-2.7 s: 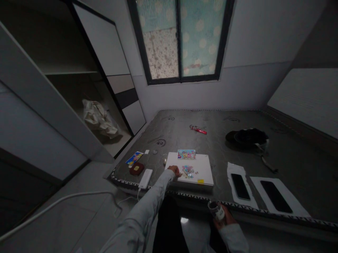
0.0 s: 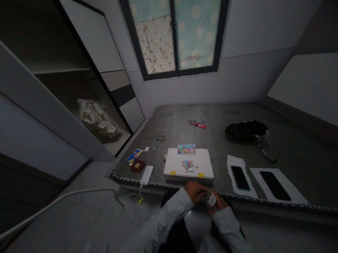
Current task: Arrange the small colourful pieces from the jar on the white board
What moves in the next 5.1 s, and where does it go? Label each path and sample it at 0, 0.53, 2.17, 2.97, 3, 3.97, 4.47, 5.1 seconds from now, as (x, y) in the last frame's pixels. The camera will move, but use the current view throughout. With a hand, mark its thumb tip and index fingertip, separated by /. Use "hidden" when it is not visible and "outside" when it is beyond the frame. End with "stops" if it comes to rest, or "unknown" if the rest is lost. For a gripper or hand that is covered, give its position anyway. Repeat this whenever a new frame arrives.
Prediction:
small clear jar with white label: (210, 199) (217, 203) (218, 203) (218, 203) (218, 203) (218, 202) (209, 190) (201, 195)
left hand: (205, 194)/(209, 192) (189, 168)/(190, 161) unknown
right hand: (208, 204)/(208, 191) (218, 211)/(218, 198) (217, 210)/(217, 198) (218, 209)/(219, 197) (218, 209)/(219, 197) (217, 209)/(218, 196) (212, 198)/(210, 186) (202, 202)/(200, 188)

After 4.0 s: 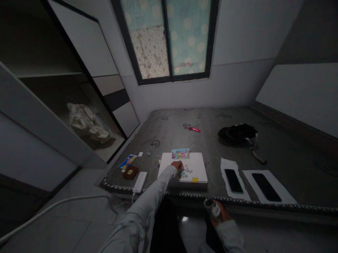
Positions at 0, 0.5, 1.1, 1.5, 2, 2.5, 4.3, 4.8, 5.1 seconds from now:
small clear jar with white label: (212, 207) (203, 195) (195, 201) (202, 204) (208, 208) (207, 208) (208, 208) (205, 202) (197, 188)
left hand: (181, 169)/(181, 167) (181, 170)/(182, 169) (188, 202)/(192, 200) (181, 181)/(184, 178) (180, 177)/(181, 175) (179, 176)/(181, 175) (177, 173)/(178, 172) (173, 171)/(174, 169) (175, 167)/(176, 166)
right hand: (212, 215)/(212, 201) (206, 204)/(203, 191) (196, 209)/(194, 193) (204, 213)/(201, 197) (209, 218)/(208, 202) (208, 218)/(207, 201) (207, 217)/(206, 202) (205, 209)/(205, 196) (199, 196)/(198, 183)

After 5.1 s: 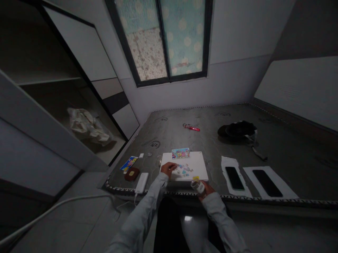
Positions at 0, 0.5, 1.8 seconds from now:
small clear jar with white label: (198, 186) (193, 180) (210, 181)
left hand: (175, 166)/(176, 165) (188, 175)/(191, 175) (202, 178)/(202, 180)
right hand: (200, 194)/(198, 181) (194, 187)/(194, 175) (202, 188)/(206, 175)

